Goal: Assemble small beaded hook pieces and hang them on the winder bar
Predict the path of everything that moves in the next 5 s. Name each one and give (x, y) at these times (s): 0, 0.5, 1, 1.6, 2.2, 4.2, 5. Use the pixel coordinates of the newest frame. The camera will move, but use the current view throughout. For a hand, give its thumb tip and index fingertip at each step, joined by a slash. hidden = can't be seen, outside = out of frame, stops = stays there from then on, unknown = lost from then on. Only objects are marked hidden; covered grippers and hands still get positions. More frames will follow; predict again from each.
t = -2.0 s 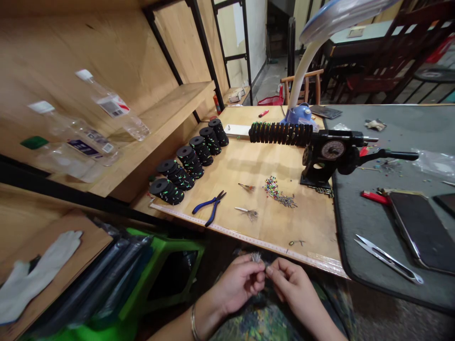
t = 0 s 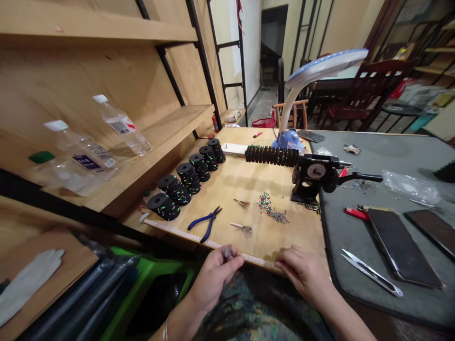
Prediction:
bundle of thin metal hooks: (227, 252) (222, 243) (235, 244) (231, 213) (241, 213) stops
silver thread snips: (371, 273) (371, 273) (371, 273) (371, 273) (371, 273) hidden (345, 300)
left hand: (245, 256)/(240, 261) (239, 243)/(235, 249) (252, 248)/(248, 253) (229, 220)/(232, 212) (304, 266)/(296, 272) unknown
right hand: (278, 259)/(278, 270) (283, 249)/(281, 255) (275, 258)/(269, 240) (277, 242)/(275, 251) (312, 256)/(305, 259) (350, 293)/(329, 296) (363, 313)/(337, 312)

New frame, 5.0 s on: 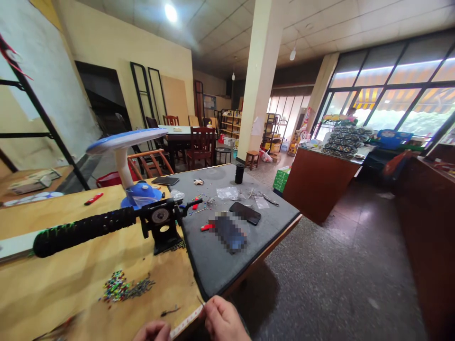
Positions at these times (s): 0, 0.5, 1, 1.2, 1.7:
silver thread snips: (202, 302) (200, 305) (199, 319) (199, 318) (199, 309)
right hand: (209, 299)/(207, 318) (201, 300)/(196, 322) (198, 302)/(191, 329) (198, 300)/(191, 328) (200, 299)/(199, 325)

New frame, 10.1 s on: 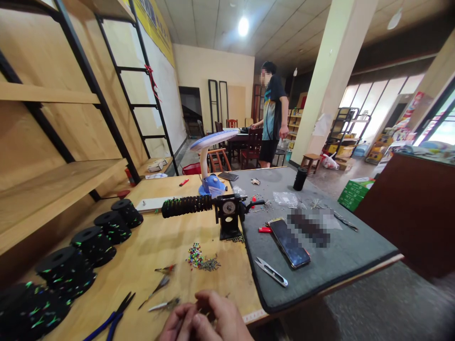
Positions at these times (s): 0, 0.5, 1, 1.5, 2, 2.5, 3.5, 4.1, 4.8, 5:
right hand: (194, 322)/(195, 297) (196, 313)/(195, 306) (203, 320)/(199, 323) (204, 308)/(202, 320) (189, 302)/(187, 291) (172, 325)/(174, 338) outside outside outside outside

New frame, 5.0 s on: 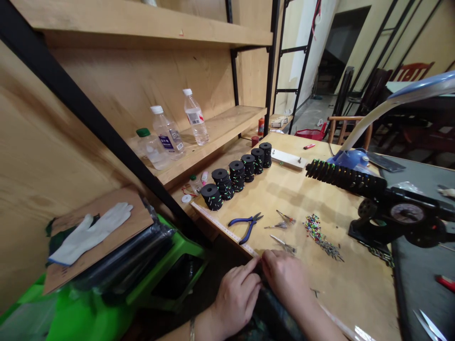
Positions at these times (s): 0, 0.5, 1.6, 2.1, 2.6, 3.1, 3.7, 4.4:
small beaded swivel piece: (316, 292) (316, 292) hidden hidden hidden hidden hidden (350, 313)
left hand: (255, 286)/(261, 285) (254, 282)/(261, 279) (259, 286)/(266, 265) (260, 288)/(267, 265) (308, 299)/(314, 290) (319, 296)/(312, 304) (331, 302)/(314, 303) (334, 298)/(317, 298)
right hand: (267, 257)/(266, 265) (268, 259)/(267, 265) (316, 298)/(309, 303) (315, 299)/(312, 310) (321, 300)/(321, 311) (334, 317)/(327, 315) (335, 317)/(327, 316) (345, 312)/(339, 322)

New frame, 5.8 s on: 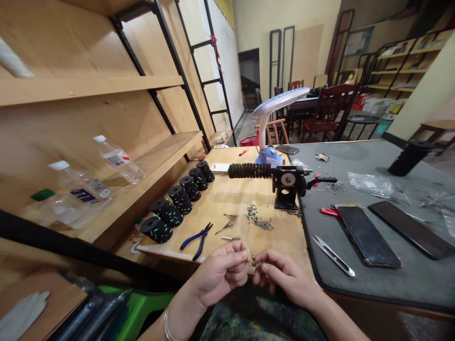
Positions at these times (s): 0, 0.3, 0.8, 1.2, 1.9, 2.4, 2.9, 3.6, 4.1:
right hand: (260, 263)/(255, 267) (257, 264)/(255, 267) (258, 263)/(261, 271) (261, 264)/(265, 272) (262, 269)/(258, 268) (260, 263)/(259, 270) (261, 263)/(261, 270) (262, 260)/(262, 267) (260, 260)/(261, 266)

